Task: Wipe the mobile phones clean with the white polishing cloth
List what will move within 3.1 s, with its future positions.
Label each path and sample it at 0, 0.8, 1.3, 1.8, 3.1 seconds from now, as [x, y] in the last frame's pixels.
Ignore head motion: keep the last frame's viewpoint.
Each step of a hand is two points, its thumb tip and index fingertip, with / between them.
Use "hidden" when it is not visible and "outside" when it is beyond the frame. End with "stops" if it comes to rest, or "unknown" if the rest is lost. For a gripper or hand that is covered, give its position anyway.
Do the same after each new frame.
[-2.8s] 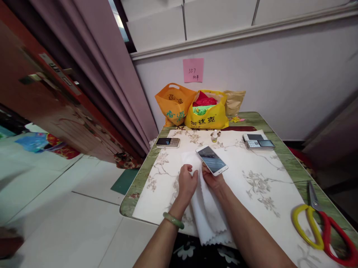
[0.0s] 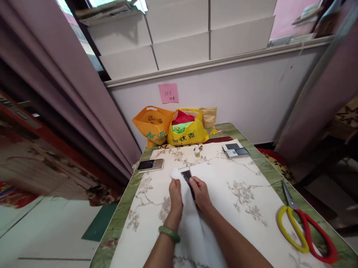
white touchscreen smartphone: [189, 183] [190, 177] [204, 182] [184, 179] [198, 176]
white polishing cloth: [191, 222] [186, 221] [196, 214] hidden [198, 227]
left hand: [179, 176]/[180, 181] [179, 184]/[179, 186] [190, 180]/[192, 187] unknown
right hand: [191, 180]/[194, 189] [201, 176]/[197, 181] [214, 172]/[206, 173] [205, 174]/[193, 171] [211, 169]/[204, 164]

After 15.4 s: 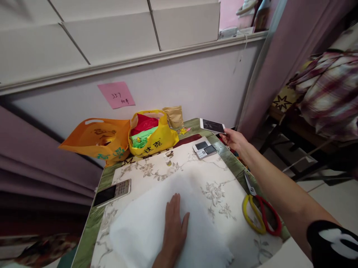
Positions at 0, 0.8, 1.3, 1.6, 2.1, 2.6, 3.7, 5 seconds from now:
white touchscreen smartphone: [213, 127] [201, 136] [205, 130] [203, 125] [202, 144] [203, 145] [204, 148] [204, 148]
white polishing cloth: [168, 223] [168, 223] [168, 223] [168, 223] [168, 223] [168, 223] [176, 261] outside
left hand: [185, 213]/[180, 196] [183, 216]/[183, 199] [183, 216]/[183, 199] [183, 216]/[183, 199] [182, 216]/[182, 200] [183, 216]/[183, 200] outside [163, 247]/[154, 224]
right hand: [224, 132]/[224, 131] [210, 136]/[211, 133] [214, 126]/[210, 125] [204, 121]/[206, 120] [207, 138]/[212, 141] [208, 138]/[214, 142] [184, 195]/[189, 184] [190, 257]/[183, 228]

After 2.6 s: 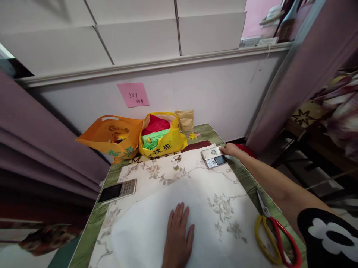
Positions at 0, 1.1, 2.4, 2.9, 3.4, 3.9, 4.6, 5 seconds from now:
white polishing cloth: [168, 225] outside outside outside outside outside outside outside
gold keypad phone: [118, 191] [118, 191] [118, 191] [122, 194] [152, 217] [167, 237] stops
left hand: [187, 226]/[189, 209] outside [165, 258]/[157, 231] [112, 208]/[121, 188] [145, 218]/[159, 213] [153, 233]/[158, 213] [147, 247]/[150, 226] [147, 247]/[152, 226]
right hand: [219, 145]/[225, 151] [191, 204]/[196, 192] outside/[189, 242] [184, 263]/[178, 235] [205, 198]/[208, 187] [197, 193]/[200, 194] [165, 239]/[163, 213] [169, 232]/[163, 212]

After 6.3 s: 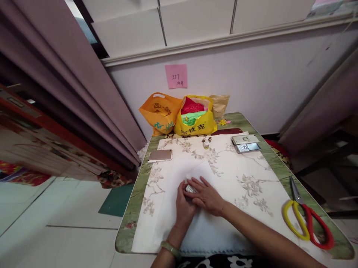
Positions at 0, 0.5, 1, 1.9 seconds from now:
white polishing cloth: [206, 220] [207, 216] [199, 227] [208, 223]
left hand: [198, 198]/[184, 182] [196, 199]/[187, 186] [197, 203]/[189, 189] [194, 194]/[190, 189]
right hand: [192, 204]/[184, 189] [211, 172]/[210, 171] [188, 207]/[182, 191] [210, 183]/[212, 173]

